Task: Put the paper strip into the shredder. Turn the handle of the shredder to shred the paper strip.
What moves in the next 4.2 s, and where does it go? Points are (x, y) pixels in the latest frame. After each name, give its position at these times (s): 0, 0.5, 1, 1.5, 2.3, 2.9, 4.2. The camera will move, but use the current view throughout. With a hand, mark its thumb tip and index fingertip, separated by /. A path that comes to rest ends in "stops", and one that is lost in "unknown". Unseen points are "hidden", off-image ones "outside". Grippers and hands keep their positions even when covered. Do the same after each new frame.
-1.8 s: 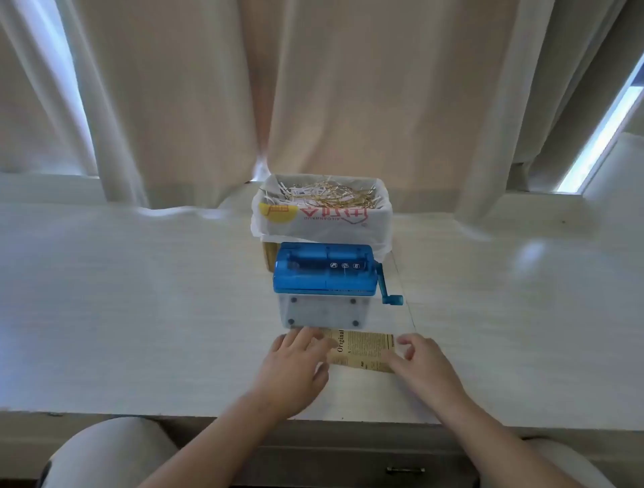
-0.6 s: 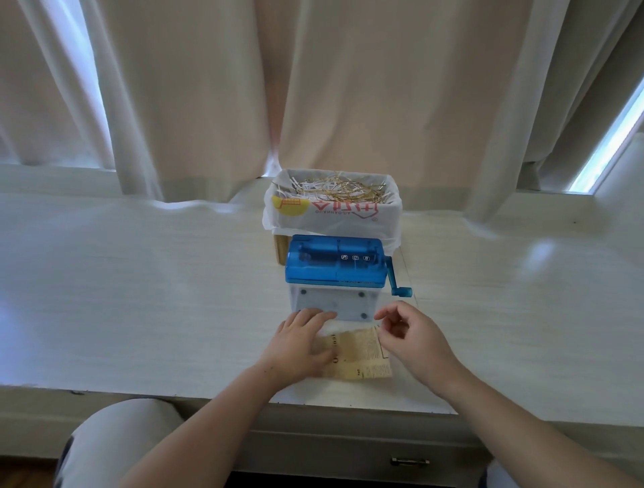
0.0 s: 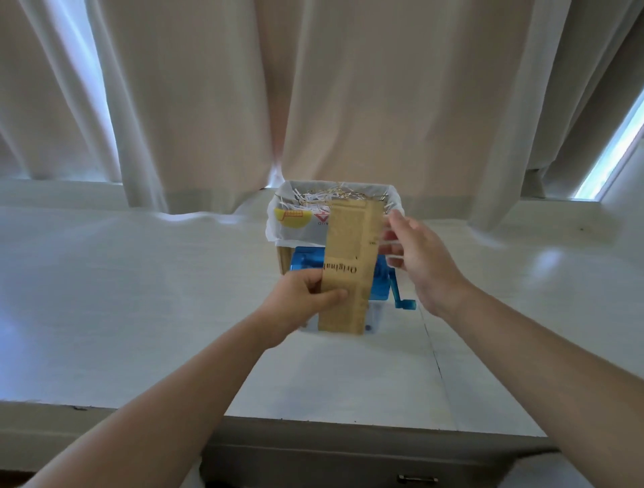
brown printed paper strip: (349, 266) (329, 203) (344, 212) (341, 233) stops
blue shredder crank handle: (397, 297) (397, 297) (397, 297) (397, 297) (400, 280) (400, 261) (396, 259)
left hand: (345, 292)/(347, 281) (331, 233)/(328, 216) (337, 246)/(336, 226) (337, 252)/(330, 235) (337, 253)/(332, 236) (338, 250)/(322, 220) (349, 250)/(353, 242)
right hand: (388, 211)/(374, 226) (353, 240)/(356, 240) (374, 250)/(371, 249) (383, 313)/(383, 276) (392, 291)/(384, 255) (393, 254)/(391, 257) (399, 236)/(395, 251)

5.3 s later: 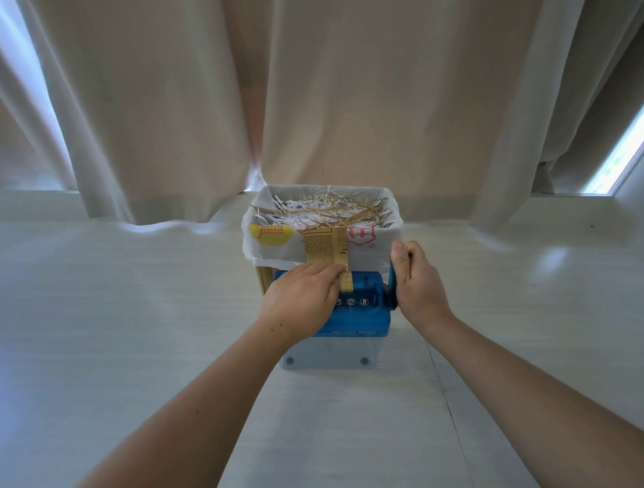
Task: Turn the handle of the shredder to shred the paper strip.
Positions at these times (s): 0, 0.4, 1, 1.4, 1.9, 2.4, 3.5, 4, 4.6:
blue shredder crank handle: (392, 278) (389, 282) (390, 293) (391, 298) (394, 303) (395, 304) hidden (389, 318) (391, 336)
right hand: (396, 242)/(395, 267) (389, 242)/(385, 268) (386, 258)/(378, 274) (386, 265)/(379, 277) (385, 299)/(381, 299) (400, 284)/(384, 294) (393, 290)/(379, 285) (393, 295)/(381, 282) (390, 289)/(380, 292)

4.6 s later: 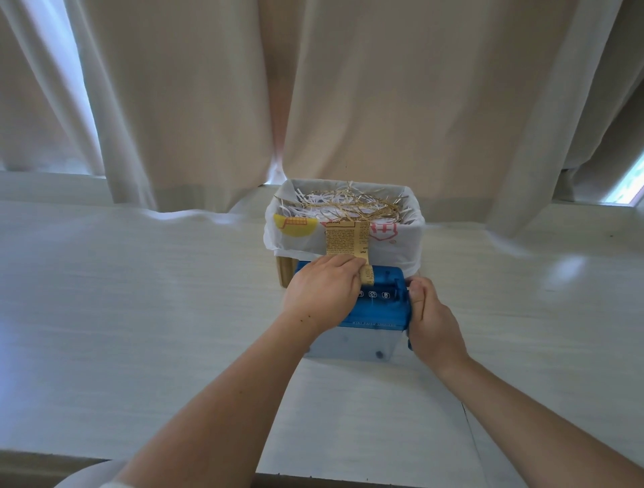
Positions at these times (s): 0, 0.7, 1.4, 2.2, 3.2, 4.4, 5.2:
blue shredder crank handle: (410, 330) (419, 331) (425, 317) (439, 318) (418, 287) (413, 274) (410, 278)
right hand: (411, 283)/(400, 287) (412, 275)/(399, 303) (404, 277)/(401, 305) (417, 298)/(409, 285) (424, 245)/(408, 267) (423, 241)/(416, 267) (416, 249)/(413, 257)

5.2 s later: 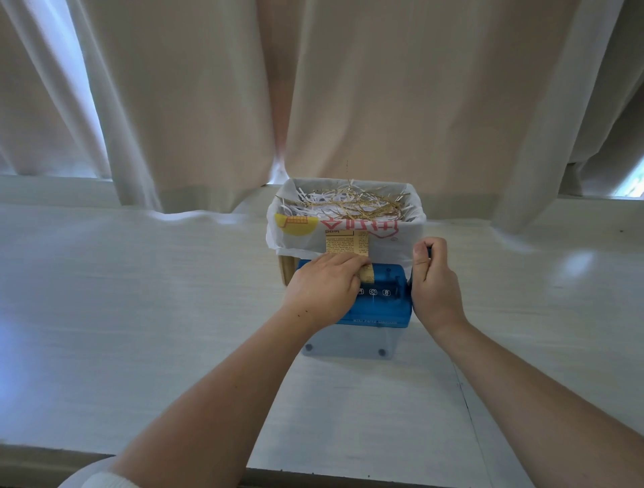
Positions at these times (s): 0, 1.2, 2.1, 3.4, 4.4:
brown printed paper strip: (351, 249) (354, 249) (355, 250) (360, 256) (364, 263)
blue shredder crank handle: (412, 276) (411, 288) (415, 298) (409, 289) (409, 327)
right hand: (417, 246)/(414, 254) (409, 243)/(408, 263) (404, 274)/(397, 280) (415, 274)/(401, 293) (416, 288)/(398, 290)

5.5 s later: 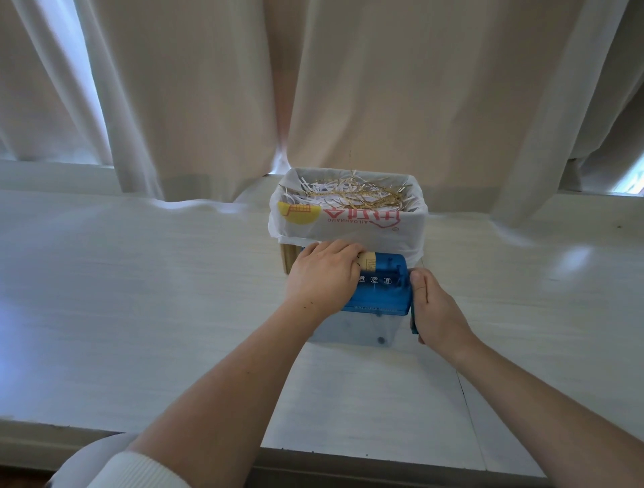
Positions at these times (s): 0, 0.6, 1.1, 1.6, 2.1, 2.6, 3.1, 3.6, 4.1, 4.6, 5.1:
blue shredder crank handle: (414, 320) (422, 311) (425, 305) (422, 300) (426, 296) (416, 281) (419, 270) (417, 270) (413, 266) stops
right hand: (412, 271)/(398, 278) (414, 265)/(402, 291) (409, 256)/(397, 283) (406, 298)/(403, 270) (412, 288)/(408, 268) (421, 261)/(406, 267) (413, 232)/(406, 257) (428, 243)/(424, 248) (421, 230)/(420, 245) (424, 231)/(420, 248) (415, 228)/(411, 251)

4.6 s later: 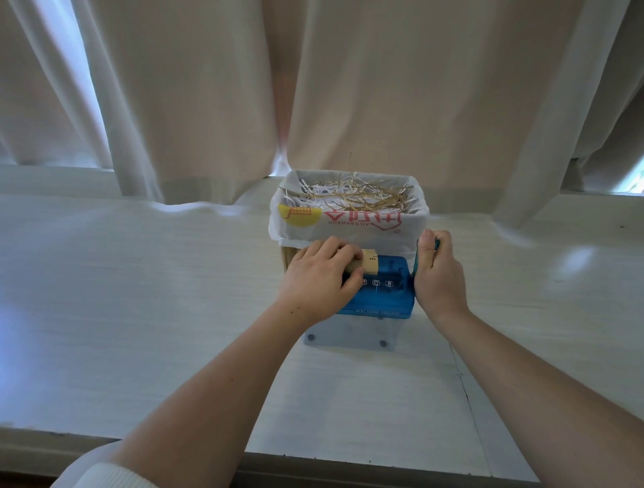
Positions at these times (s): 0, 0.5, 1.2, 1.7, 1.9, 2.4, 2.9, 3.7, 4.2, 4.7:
blue shredder crank handle: (416, 266) (413, 269) (415, 283) (415, 280) (415, 279) (412, 275) (412, 274) (412, 276) (412, 278) (411, 320)
right hand: (426, 233)/(422, 250) (417, 230)/(413, 253) (415, 244)/(403, 269) (417, 249)/(411, 257) (416, 268)/(404, 260) (418, 268)/(404, 262) (417, 267)/(405, 272) (418, 267)/(411, 289) (418, 275)/(404, 280) (418, 272)/(406, 278)

